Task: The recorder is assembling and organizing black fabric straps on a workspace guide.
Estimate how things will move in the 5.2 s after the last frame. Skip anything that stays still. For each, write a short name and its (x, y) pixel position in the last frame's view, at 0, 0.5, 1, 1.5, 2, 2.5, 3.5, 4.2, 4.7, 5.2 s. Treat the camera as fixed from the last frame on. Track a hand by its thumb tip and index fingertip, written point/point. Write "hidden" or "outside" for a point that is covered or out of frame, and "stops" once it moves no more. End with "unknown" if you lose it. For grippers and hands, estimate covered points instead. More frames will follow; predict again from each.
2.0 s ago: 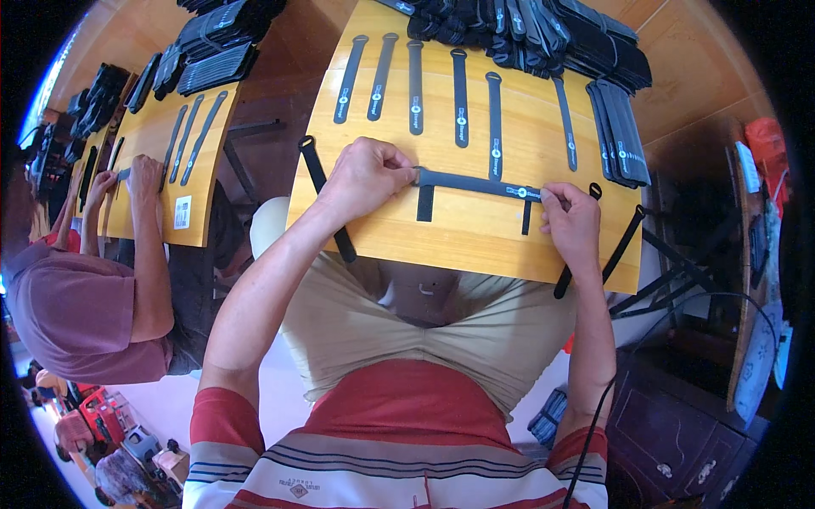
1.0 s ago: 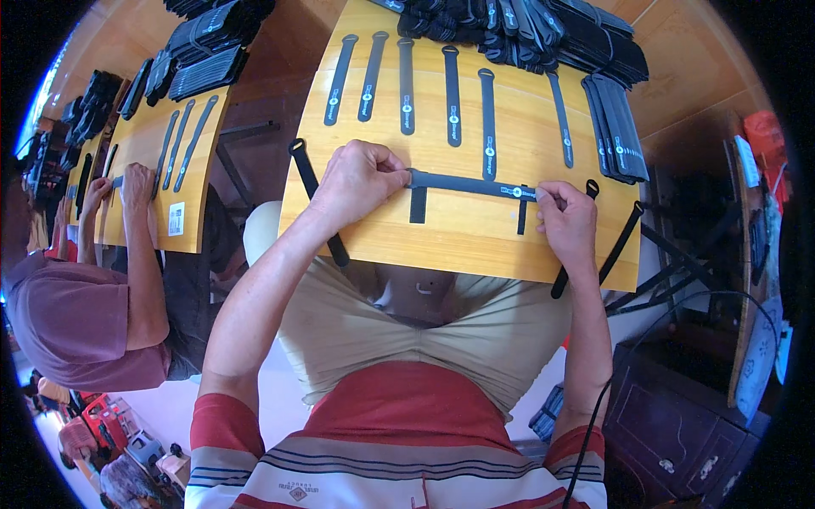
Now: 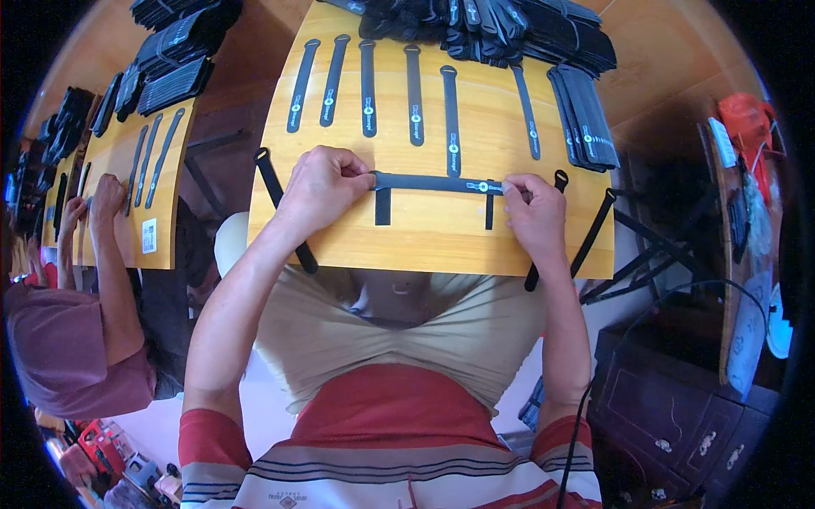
black fabric strap with logo: (452, 120) (452, 120) (452, 120) (452, 120) (452, 120) (452, 120) (452, 120) (492, 123) (402, 226) (427, 213)
left hand: (368, 182)/(360, 180) (368, 183)/(362, 180) (367, 180)/(362, 174) (366, 177)/(370, 175) (386, 183)/(369, 177) (383, 184)/(368, 175) (380, 185)/(370, 172) (383, 186)/(373, 171) (382, 195)/(381, 148) (355, 196)/(358, 198)
right hand: (506, 187)/(507, 185) (506, 184)/(507, 182) (506, 181)/(508, 182) (507, 182)/(506, 181) (507, 182)/(507, 180) (396, 225)/(406, 184) (454, 172)/(468, 164) (493, 164)/(497, 153) (470, 271)/(468, 254) (504, 230)/(500, 221)

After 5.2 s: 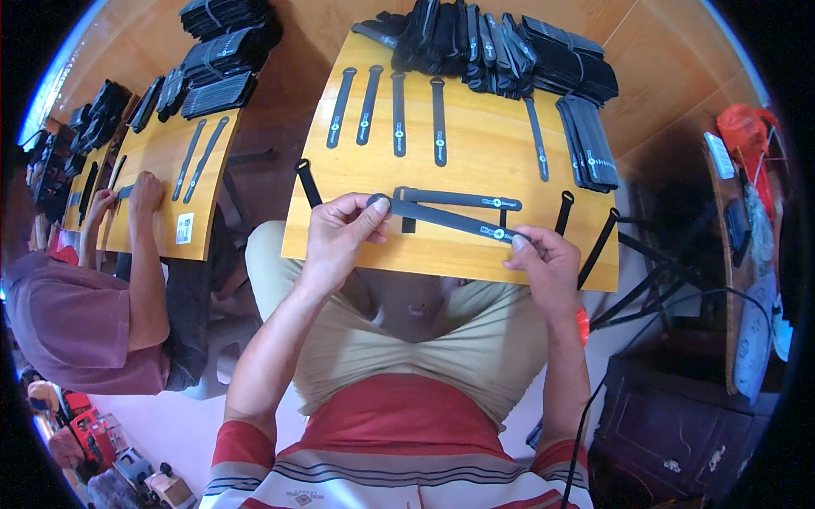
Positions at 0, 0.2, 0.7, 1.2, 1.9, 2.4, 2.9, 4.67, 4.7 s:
black fabric strap with logo: (448, 220) (456, 219) (458, 208) stops
right hand: (516, 241)/(512, 234) (521, 230)/(519, 220) (523, 219)/(522, 213) (523, 216)/(522, 210) (525, 213)/(524, 207) (522, 215)/(523, 211) stops

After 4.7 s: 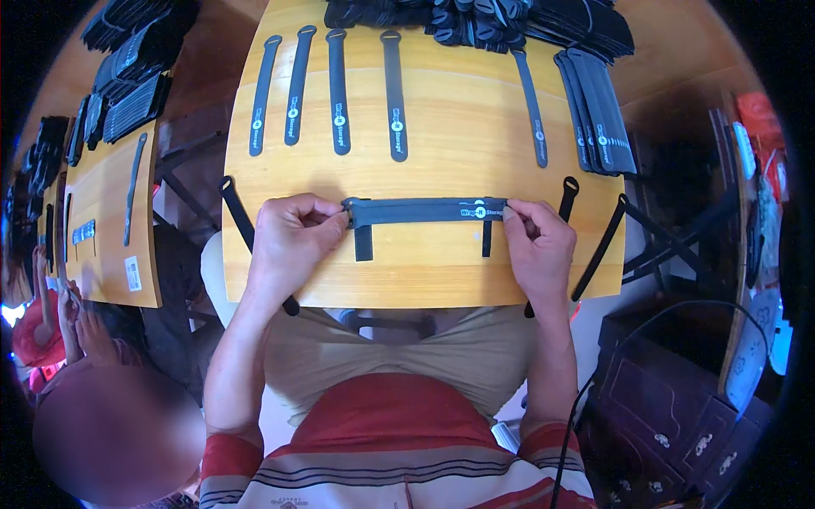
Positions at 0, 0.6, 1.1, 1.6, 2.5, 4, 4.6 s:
left hand: (343, 219)/(342, 217) (344, 215)/(343, 217) (345, 218)/(343, 216) (346, 219)/(344, 217) (342, 215)/(342, 215) (343, 210)/(349, 197) (439, 262)/(429, 218)
right hand: (509, 213)/(511, 205) (509, 211)/(511, 206) (511, 211)/(513, 205) (511, 212)/(512, 204) (508, 212)/(509, 206) (439, 249)/(473, 201) (451, 244)/(480, 200)

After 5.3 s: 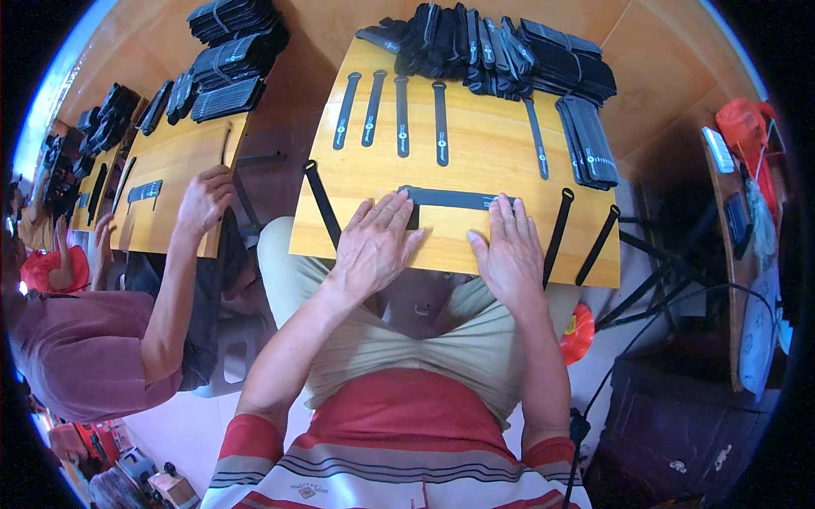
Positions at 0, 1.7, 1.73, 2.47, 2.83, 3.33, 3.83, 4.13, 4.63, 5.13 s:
black fabric strap with logo: (556, 237) (484, 339) (474, 345) (461, 240) (463, 219) stops
left hand: (417, 231)/(407, 199) (481, 333)/(499, 301) (472, 332)/(490, 301) (401, 226)/(405, 229) (406, 211)/(407, 216) (400, 205)/(400, 208) (398, 209)/(396, 210) stops
right hand: (473, 234)/(499, 204) (482, 389)/(492, 379) (480, 387)/(490, 378) (523, 254)/(516, 246) (528, 226)/(528, 220) (527, 216)/(526, 210) stops

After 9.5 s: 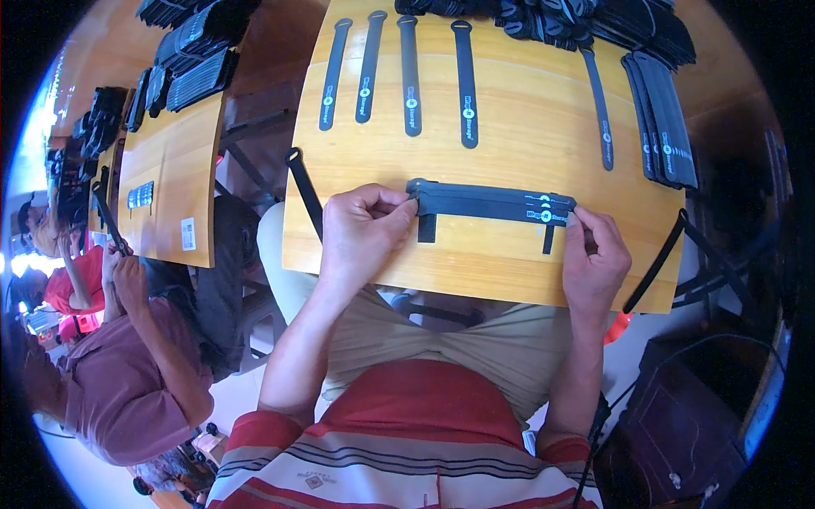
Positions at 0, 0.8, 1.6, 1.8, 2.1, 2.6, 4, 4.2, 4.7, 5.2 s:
black fabric strap with logo: (657, 261) (657, 261) (657, 261) (657, 261) (657, 261) (657, 261) (513, 384) (521, 339) (505, 248) (492, 214)
left hand: (410, 204)/(407, 207) (410, 203)/(408, 204) (412, 208)/(420, 194) (424, 215)/(432, 186) (474, 244)/(473, 196) (435, 253)/(433, 193) (494, 418)/(504, 401) (467, 385)/(467, 376) (431, 276)/(429, 265) (417, 221)/(414, 224)
right hand: (574, 218)/(577, 210) (573, 217)/(575, 209) (571, 213)/(570, 206) (570, 214)/(571, 208) (502, 234)/(509, 196) (535, 241)/(559, 200) (552, 413)/(555, 402) (588, 355)/(595, 343) (585, 271)/(587, 259) (576, 237)/(577, 226)

